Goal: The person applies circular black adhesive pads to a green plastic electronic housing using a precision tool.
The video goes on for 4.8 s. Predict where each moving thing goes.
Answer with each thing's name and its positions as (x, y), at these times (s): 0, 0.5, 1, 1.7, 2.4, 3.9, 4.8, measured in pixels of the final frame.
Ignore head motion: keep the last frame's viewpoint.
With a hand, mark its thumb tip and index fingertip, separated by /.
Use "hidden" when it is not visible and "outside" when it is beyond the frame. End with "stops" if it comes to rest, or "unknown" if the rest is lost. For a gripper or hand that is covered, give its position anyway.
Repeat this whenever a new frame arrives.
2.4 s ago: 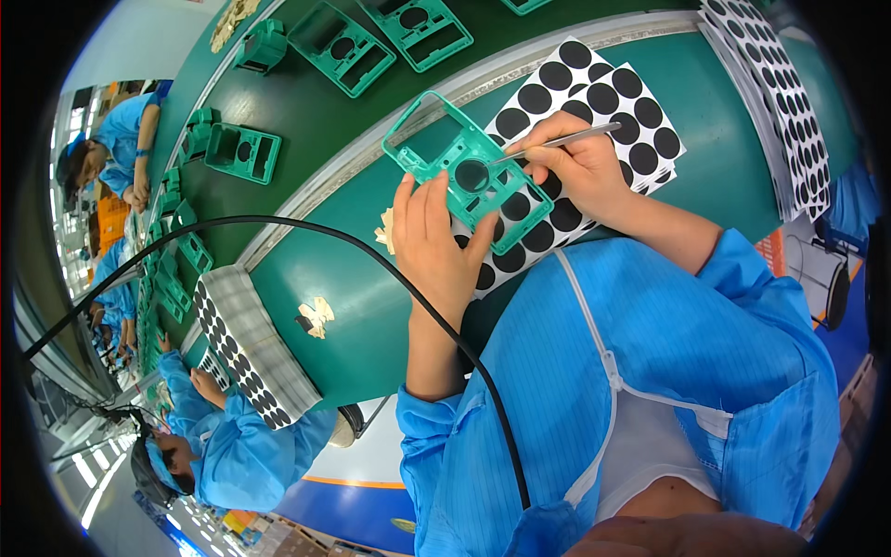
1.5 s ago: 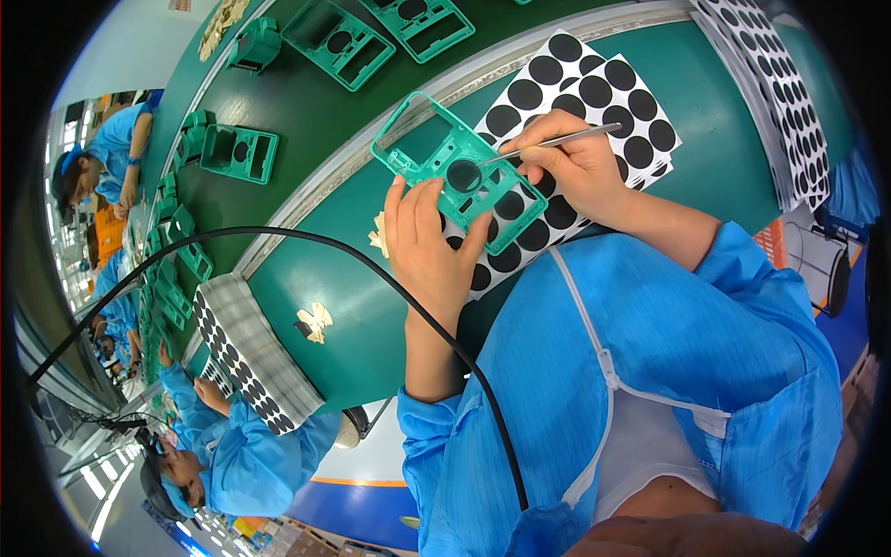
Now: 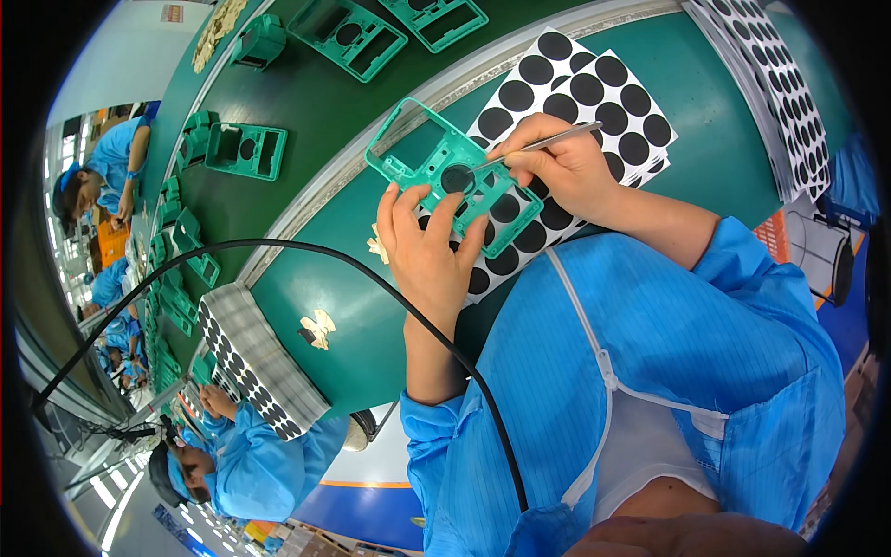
metal tweezers: (537, 146) (536, 148) (534, 148) (531, 149) (529, 153) (529, 204) (529, 213)
left hand: (477, 220)/(458, 198) (478, 219)/(460, 198) (479, 219)/(462, 200) (479, 221)/(467, 195) (473, 221)/(468, 188) (469, 222)/(446, 182) (475, 222)/(458, 178)
right hand: (507, 156)/(499, 161) (511, 158)/(497, 161) (506, 156)/(498, 162) (503, 158)/(498, 163) (501, 161)/(498, 165) (509, 194)/(496, 198) (507, 202)/(497, 201)

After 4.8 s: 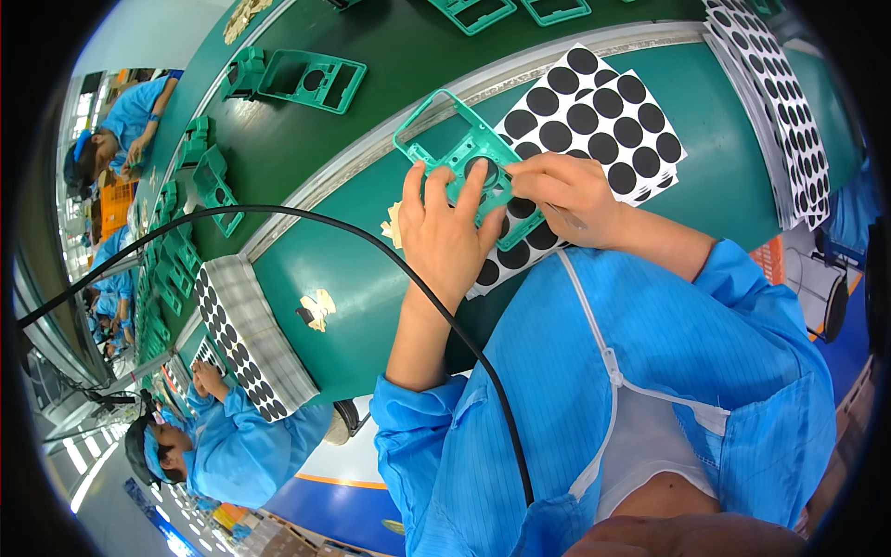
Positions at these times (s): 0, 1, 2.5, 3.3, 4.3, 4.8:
green plastic housing: (469, 163) (480, 166) (478, 165) (457, 169) (424, 184) (424, 183)
metal tweezers: (547, 203) (547, 218) (558, 227) (528, 231) (504, 230) (501, 227)
left hand: (492, 210)/(483, 165) (501, 212)/(444, 163) (504, 224)/(471, 180) (483, 221)/(434, 176) (452, 232)/(409, 195) (453, 233)/(410, 194)
right hand: (527, 191)/(520, 187) (536, 209)/(528, 201) (542, 220)/(531, 219) (514, 227)/(506, 222) (486, 222)/(469, 226) (480, 222)/(468, 229)

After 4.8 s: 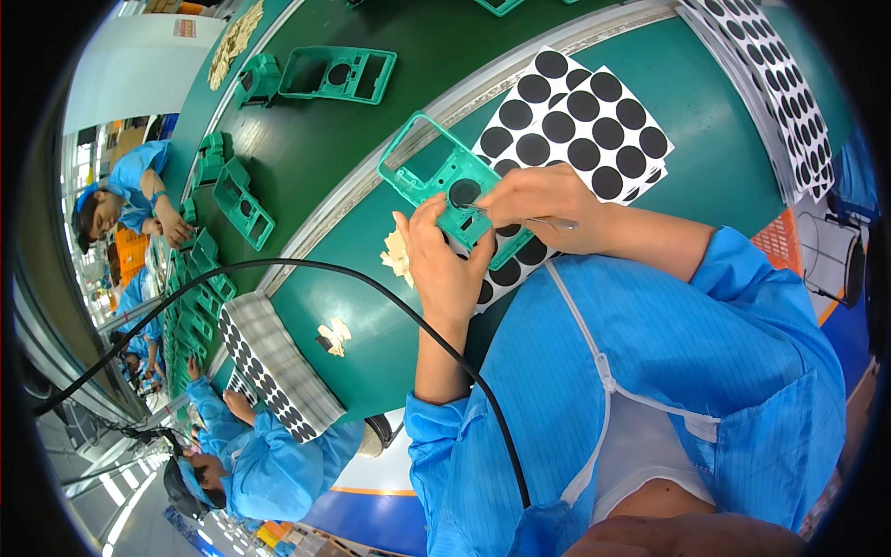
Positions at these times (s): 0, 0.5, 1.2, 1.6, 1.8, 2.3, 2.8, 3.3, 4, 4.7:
metal tweezers: (526, 216) (523, 234) (519, 244) (517, 235) (518, 229) (519, 220) (517, 225) (531, 206) (505, 206) (532, 219)
left hand: (488, 229)/(444, 196) (484, 234)/(441, 202) (481, 238)/(456, 214) (480, 240)/(457, 216) (481, 239)/(457, 215) (480, 239)/(458, 214) stops
right hand: (508, 214)/(496, 219) (513, 226)/(497, 230) (509, 238)/(498, 237) (507, 232)/(495, 237) (504, 230)/(495, 226) (496, 227)/(492, 223) (494, 229)/(492, 227) (505, 212)/(500, 208) (499, 211)/(490, 208) (512, 219)/(503, 220)

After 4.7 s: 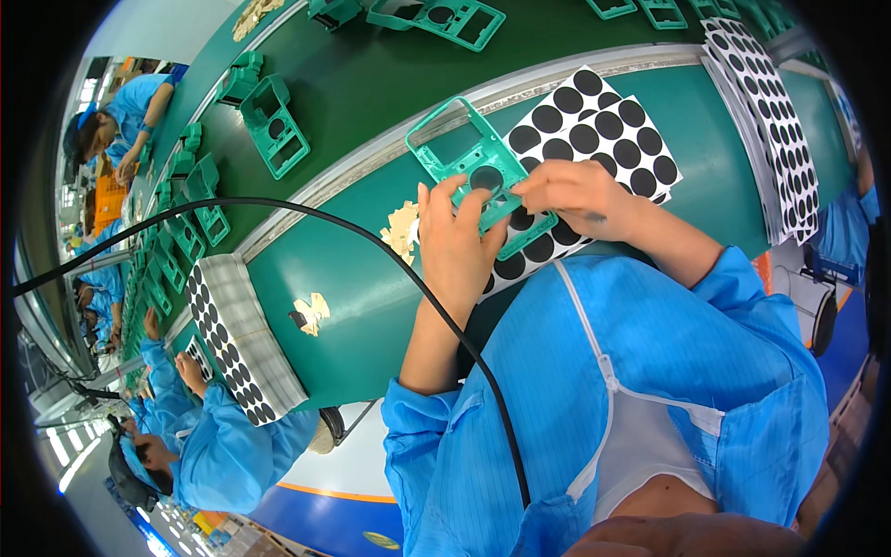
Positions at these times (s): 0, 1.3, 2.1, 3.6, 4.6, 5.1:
green plastic housing: (477, 170) (480, 170) (479, 172) (490, 175) (499, 179) (492, 183)
metal tweezers: (560, 206) (562, 225) (557, 227) (555, 186) (559, 192) (552, 202)
left hand: (500, 219)/(487, 194) (501, 218)/(488, 193) (501, 217)/(486, 192) (515, 225)/(500, 201) (522, 224)/(508, 201) (520, 231)/(507, 207)
right hand: (538, 205)/(531, 202) (541, 221)/(534, 214) (539, 223)/(534, 219) (536, 190)/(531, 182) (543, 191)/(539, 195) (537, 205)/(532, 201)

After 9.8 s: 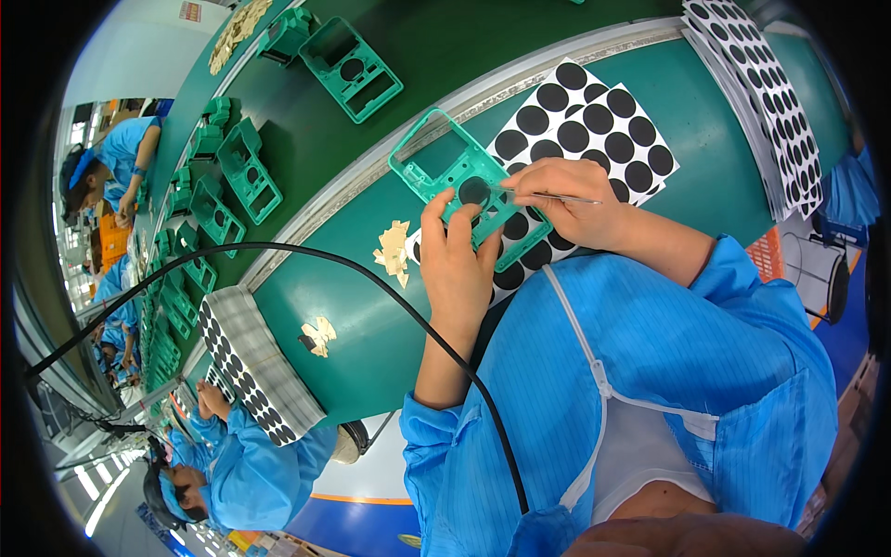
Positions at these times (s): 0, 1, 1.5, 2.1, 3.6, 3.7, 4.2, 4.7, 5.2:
metal tweezers: (548, 196) (547, 200) (546, 200) (548, 187) (544, 207) (544, 222) (543, 230) (541, 224) (546, 214)
left hand: (493, 228)/(475, 207) (492, 229)/(476, 210) (492, 229)/(477, 208) (493, 231)/(482, 204) (493, 229)/(486, 200) (495, 230)/(488, 200) (496, 228)/(490, 197) (498, 229)/(489, 200) (484, 223)/(473, 194)
right hand: (520, 197)/(518, 193) (516, 203)/(518, 197) (517, 202)/(517, 197) (518, 198)/(520, 188) (518, 207)/(519, 203) (524, 210)/(521, 210) (525, 213)/(517, 213) (521, 207)/(507, 204) (519, 202)/(508, 199)

